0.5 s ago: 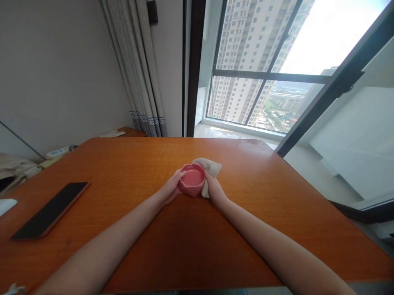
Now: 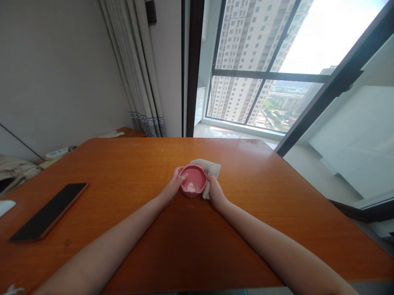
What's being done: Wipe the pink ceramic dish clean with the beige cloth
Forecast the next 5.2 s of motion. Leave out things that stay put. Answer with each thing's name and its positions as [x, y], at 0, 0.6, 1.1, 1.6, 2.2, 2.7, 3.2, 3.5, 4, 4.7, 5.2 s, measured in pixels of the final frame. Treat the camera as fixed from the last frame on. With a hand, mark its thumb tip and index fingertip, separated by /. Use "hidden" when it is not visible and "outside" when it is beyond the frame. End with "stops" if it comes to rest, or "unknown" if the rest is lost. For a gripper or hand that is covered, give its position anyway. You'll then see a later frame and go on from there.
pink ceramic dish: [193, 180] [192, 179] [192, 180] [194, 181] [192, 179] [194, 178] [192, 175] [186, 171] stops
beige cloth: [208, 175] [208, 175] [208, 174] [208, 172] [208, 174] [209, 171] [209, 170] [205, 173] [201, 184] [203, 180] [202, 179]

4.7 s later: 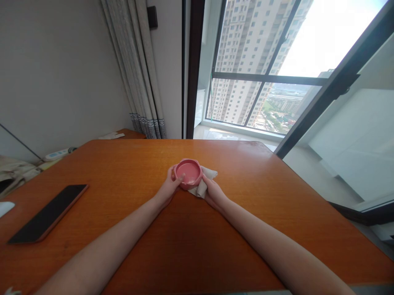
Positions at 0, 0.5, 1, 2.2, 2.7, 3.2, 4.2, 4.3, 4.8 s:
pink ceramic dish: [188, 174] [186, 174] [175, 170] [240, 165] stops
beige cloth: [203, 182] [202, 180] [192, 190] [194, 192] [193, 190] [192, 188] [186, 175] [187, 175] [186, 171]
left hand: [183, 172]/[180, 165] [177, 167]/[180, 165] [168, 165]/[174, 163] [198, 216]/[200, 205] unknown
right hand: [200, 173]/[196, 170] [199, 176]/[195, 172] [200, 175]/[193, 185] [250, 163]/[248, 159] [250, 164]/[246, 163] [254, 161]/[257, 155] [209, 177]/[209, 168] [209, 179]/[207, 168] [211, 176]/[210, 169]

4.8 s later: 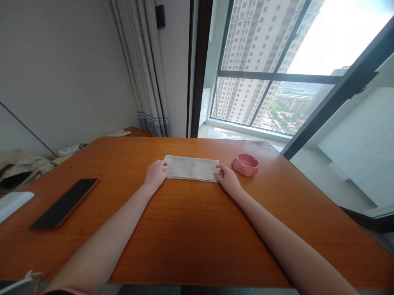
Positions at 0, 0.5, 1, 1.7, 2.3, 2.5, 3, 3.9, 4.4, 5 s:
beige cloth: [191, 169] [192, 169] [193, 169] [191, 169] [194, 175] [196, 170] [184, 171] [191, 176] [196, 178] [225, 191]
left hand: [166, 168]/[168, 167] [168, 169]/[171, 162] [167, 170]/[170, 162] [186, 178]/[190, 172] [173, 168]/[171, 164] [173, 170]/[168, 172] [159, 160]/[158, 160] [204, 188]/[203, 186] [194, 179]/[196, 173] [195, 184]/[197, 176]
right hand: [216, 174]/[215, 168] [215, 176]/[212, 171] [218, 177]/[214, 174] [205, 180]/[203, 173] [210, 177]/[216, 167] [213, 175]/[220, 166] [205, 182]/[204, 171] [207, 180]/[202, 168] [205, 178]/[201, 171] [208, 193]/[208, 178]

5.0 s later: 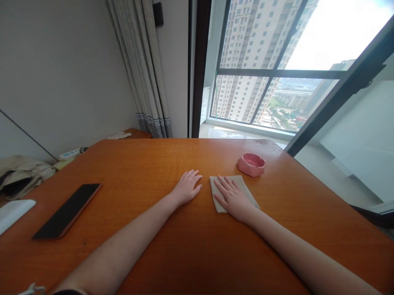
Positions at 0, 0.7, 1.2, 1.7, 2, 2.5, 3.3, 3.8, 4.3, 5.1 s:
pink ceramic dish: [251, 165] [251, 165] [251, 165] [251, 165] [251, 165] [251, 165] [251, 165] [249, 164] [205, 175] [143, 165]
beige cloth: [234, 193] [275, 200] [275, 200] [275, 200] [275, 200] [275, 200] [275, 200] [275, 200] [275, 200] [271, 200]
left hand: [201, 186]/[202, 177] [205, 192]/[209, 187] [203, 200]/[209, 197] [203, 199]/[209, 196] [203, 201]/[210, 198] [203, 201]/[209, 198] [208, 195]/[209, 189] [206, 192]/[208, 191] [206, 194]/[202, 189] [152, 174]/[146, 170]
right hand: [215, 195]/[214, 180] [223, 194]/[216, 175] [202, 195]/[189, 183] [202, 196]/[189, 183] [203, 197]/[189, 184] [203, 197]/[190, 184] [221, 174]/[221, 158] [246, 170]/[249, 170] [212, 191]/[207, 185] [252, 175]/[255, 180]

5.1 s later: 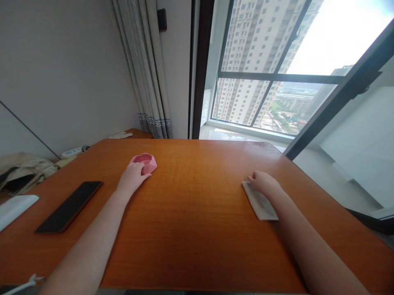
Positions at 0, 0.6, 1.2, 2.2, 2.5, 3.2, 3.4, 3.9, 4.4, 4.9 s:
pink ceramic dish: [143, 165] [144, 165] [144, 165] [144, 165] [144, 165] [144, 165] [144, 165] [144, 165] [146, 164] [174, 164]
beige cloth: [267, 201] [236, 200] [158, 204] [117, 202] stops
left hand: [151, 173]/[146, 169] [186, 188]/[190, 178] [161, 203]/[153, 201] [201, 186]/[203, 181] [203, 191]/[210, 188] [202, 191]/[205, 192] [201, 190]/[205, 192] [203, 191]/[207, 191] [156, 167]/[152, 157] [178, 173]/[176, 173]
right hand: [249, 177]/[252, 182] [227, 184]/[230, 191] [221, 181]/[219, 182] [206, 185]/[206, 168] [203, 185]/[197, 177] [202, 185]/[197, 180] [202, 185]/[197, 180] [202, 185]/[197, 180] [206, 177]/[203, 175] [206, 176]/[205, 170]

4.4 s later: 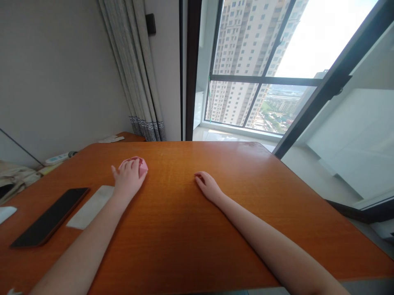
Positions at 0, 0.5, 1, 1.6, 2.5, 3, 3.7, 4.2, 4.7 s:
pink ceramic dish: [135, 167] [163, 166] [192, 173] [191, 174] [191, 174] [191, 174] [190, 175] [186, 169] [188, 172]
beige cloth: [98, 207] [98, 207] [98, 207] [98, 207] [156, 192] [192, 182] [195, 178] stops
left hand: [145, 170]/[141, 160] [168, 175]/[166, 175] [193, 183]/[195, 182] [125, 188]/[128, 184] unknown
right hand: [197, 177]/[194, 176] [197, 177]/[195, 171] [200, 174]/[198, 163] [200, 173]/[198, 163] [203, 174]/[204, 161] [197, 174]/[192, 173] [195, 186]/[192, 183] [193, 186]/[190, 183] [193, 187]/[191, 188]

